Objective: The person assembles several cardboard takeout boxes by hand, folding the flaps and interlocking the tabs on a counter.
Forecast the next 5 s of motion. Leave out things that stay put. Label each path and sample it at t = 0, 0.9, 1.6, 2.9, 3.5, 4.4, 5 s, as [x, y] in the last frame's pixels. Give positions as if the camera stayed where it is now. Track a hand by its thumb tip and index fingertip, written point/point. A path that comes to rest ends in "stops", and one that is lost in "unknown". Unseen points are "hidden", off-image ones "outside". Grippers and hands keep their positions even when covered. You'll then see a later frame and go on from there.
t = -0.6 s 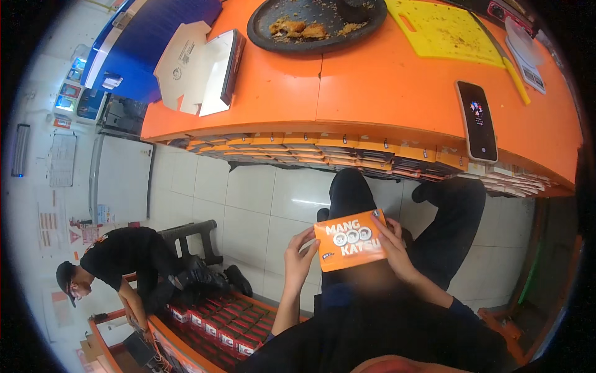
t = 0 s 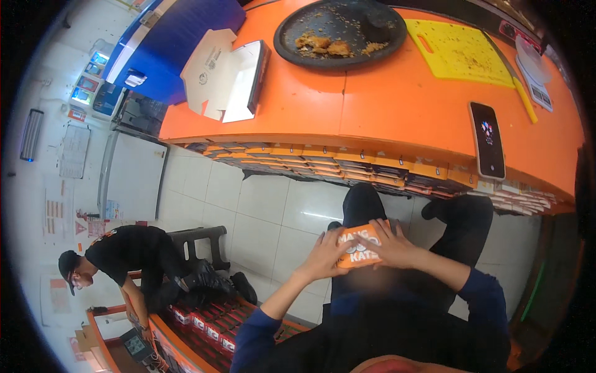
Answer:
orange Mang Katsu takeout box: [228, 78] [228, 78] [222, 72] [360, 237] [367, 233] [356, 228] [353, 227]
left hand: [348, 268]/[355, 239] [268, 143]/[247, 151] [244, 72]/[242, 75] [344, 271]/[356, 266] [356, 264]/[368, 258] [365, 250]/[365, 245] [376, 242]/[379, 230]
right hand: [375, 271]/[359, 235] [402, 232]/[401, 219] [406, 233]/[401, 227] [371, 294]/[369, 282] [386, 292]/[384, 285] [387, 251]/[382, 232] [391, 256]/[398, 246]

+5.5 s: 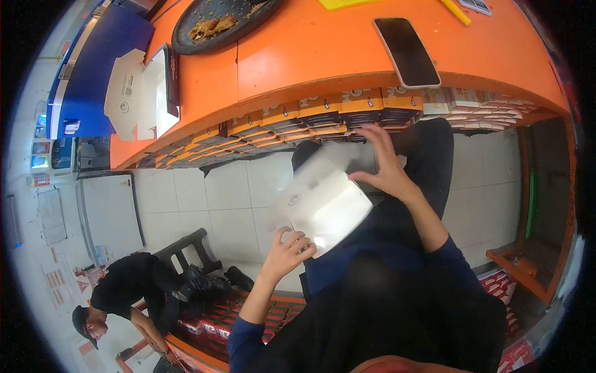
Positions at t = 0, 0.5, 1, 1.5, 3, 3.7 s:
orange Mang Katsu takeout box: [326, 203] [305, 192] [311, 196] [313, 198] [281, 122] hidden
left hand: [304, 246]/[309, 245] [270, 189]/[265, 180] [275, 203]/[270, 186] [286, 213]/[283, 196] [172, 84]/[174, 85] [173, 85]/[175, 89]
right hand: [354, 161]/[357, 141] [333, 164]/[322, 148] [346, 168]/[334, 155] [341, 195]/[331, 179] [270, 130]/[272, 117] [326, 167]/[318, 166]

